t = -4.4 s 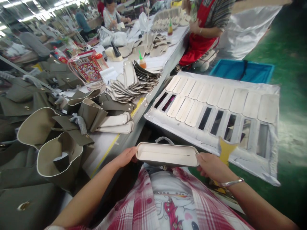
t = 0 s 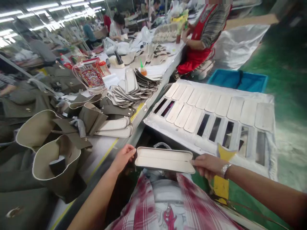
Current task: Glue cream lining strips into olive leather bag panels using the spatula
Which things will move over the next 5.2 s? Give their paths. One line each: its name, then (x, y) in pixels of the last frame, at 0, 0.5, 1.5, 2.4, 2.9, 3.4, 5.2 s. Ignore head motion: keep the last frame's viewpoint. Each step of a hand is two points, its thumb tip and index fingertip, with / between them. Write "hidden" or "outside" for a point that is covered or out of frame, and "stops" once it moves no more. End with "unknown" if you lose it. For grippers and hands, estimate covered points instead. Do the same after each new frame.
olive leather bag with cream lining strip: (165, 160) (163, 160) (165, 162) (160, 160) (166, 162) (166, 164) (159, 156)
left hand: (137, 150)/(135, 150) (142, 152)/(144, 144) (172, 159)/(181, 154) (138, 153)/(148, 149) (142, 156)/(148, 149) (179, 178)/(179, 174) (157, 161)/(155, 163)
right hand: (189, 163)/(200, 171) (191, 162)/(200, 169) (184, 157)/(182, 157) (152, 149)/(147, 150) (162, 150)/(156, 151) (198, 181)/(195, 172) unknown

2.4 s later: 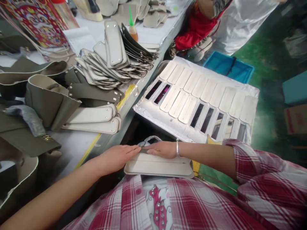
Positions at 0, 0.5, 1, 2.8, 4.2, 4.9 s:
olive leather bag with cream lining strip: (158, 165) (165, 166) (167, 173) (157, 161) (147, 155) (162, 160)
yellow plastic spatula: (212, 141) (212, 141) (212, 141) (212, 141) (212, 141) (218, 142)
left hand: (129, 156)/(142, 150) (136, 162)/(143, 150) (182, 187)/(181, 181) (156, 167)/(152, 169) (119, 166)/(117, 153) (180, 169)/(180, 147)
right hand: (148, 152)/(140, 151) (160, 152)/(152, 151) (204, 192)/(199, 180) unknown

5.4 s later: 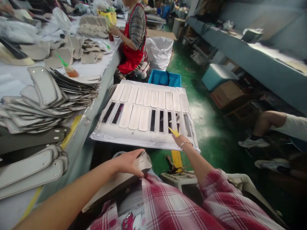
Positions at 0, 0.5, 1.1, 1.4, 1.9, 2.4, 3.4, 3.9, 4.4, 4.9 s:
olive leather bag with cream lining strip: (118, 182) (115, 175) (115, 174) (114, 173) (115, 176) (114, 175) (122, 179) (130, 177) (119, 180) (116, 174)
yellow plastic spatula: (176, 135) (152, 152) (145, 144) (144, 143) (145, 144) (147, 149) (171, 162) (168, 169) (161, 166) (154, 165)
left hand: (142, 174)/(145, 151) (140, 143)/(149, 155) (133, 141)/(146, 153) (133, 142)/(143, 154) (135, 149)/(139, 159) (136, 152)/(141, 159) (145, 153)/(147, 154) (148, 174)/(145, 149) (147, 170)/(147, 147) (143, 174)/(146, 149)
right hand: (172, 136)/(177, 141) (151, 148)/(156, 152) (138, 143)/(145, 146) (137, 143)/(144, 146) (136, 146)/(143, 148) (137, 148)/(143, 153) (164, 158)/(167, 161) (162, 170)/(162, 168) (155, 166)/(155, 165) (150, 166)/(151, 165)

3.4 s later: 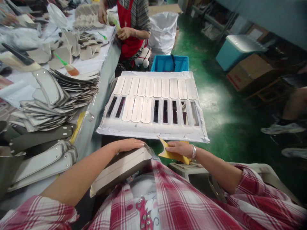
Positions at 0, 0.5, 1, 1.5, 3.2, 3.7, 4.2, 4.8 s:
olive leather bag with cream lining strip: (122, 169) (129, 168) (119, 170) (116, 165) (117, 170) (118, 169) (107, 172) (116, 168)
yellow plastic spatula: (172, 153) (165, 160) (159, 157) (155, 159) (146, 127) (148, 129) (119, 142) (96, 160)
left hand: (144, 145)/(147, 146) (147, 165)/(145, 141) (147, 161)/(146, 139) (144, 165)/(145, 140) (146, 164)/(140, 145) (145, 164)/(140, 145) (79, 183)/(79, 168) (77, 180)/(92, 169)
right hand: (164, 149)/(169, 152) (161, 161)/(162, 159) (154, 158)/(156, 157) (150, 157)/(152, 157) (138, 127)/(139, 128) (142, 127)/(143, 129) (111, 143)/(118, 145) (84, 166)/(93, 159)

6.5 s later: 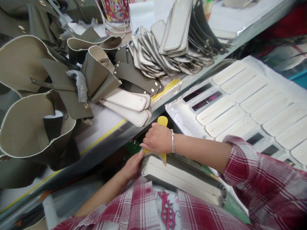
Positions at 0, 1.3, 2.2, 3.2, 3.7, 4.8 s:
olive leather bag with cream lining strip: (182, 180) (180, 188) (177, 204) (184, 186) (189, 187) (182, 190)
yellow plastic spatula: (160, 139) hidden (126, 223) (144, 208) (154, 202) outside
left hand: (142, 150)/(149, 153) (151, 159)/(158, 157) (133, 161)/(152, 162) (164, 166)/(164, 150) (170, 164)/(163, 161) (151, 164)/(155, 154)

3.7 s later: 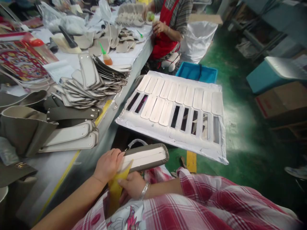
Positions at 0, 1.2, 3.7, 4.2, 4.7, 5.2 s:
yellow plastic spatula: (118, 185) (173, 126) hidden hidden (194, 141) (194, 141)
olive base panel with cream backing and studs: (66, 134) (66, 134) (85, 131) (42, 88) (120, 157) (131, 169)
left hand: (123, 154)/(121, 157) (107, 163)/(113, 156) (53, 118)/(63, 115) outside/(2, 104) (68, 172)/(66, 169) (102, 175)/(100, 174)
right hand: (121, 182)/(117, 189) (170, 130)/(168, 128) (139, 137)/(136, 127) unknown

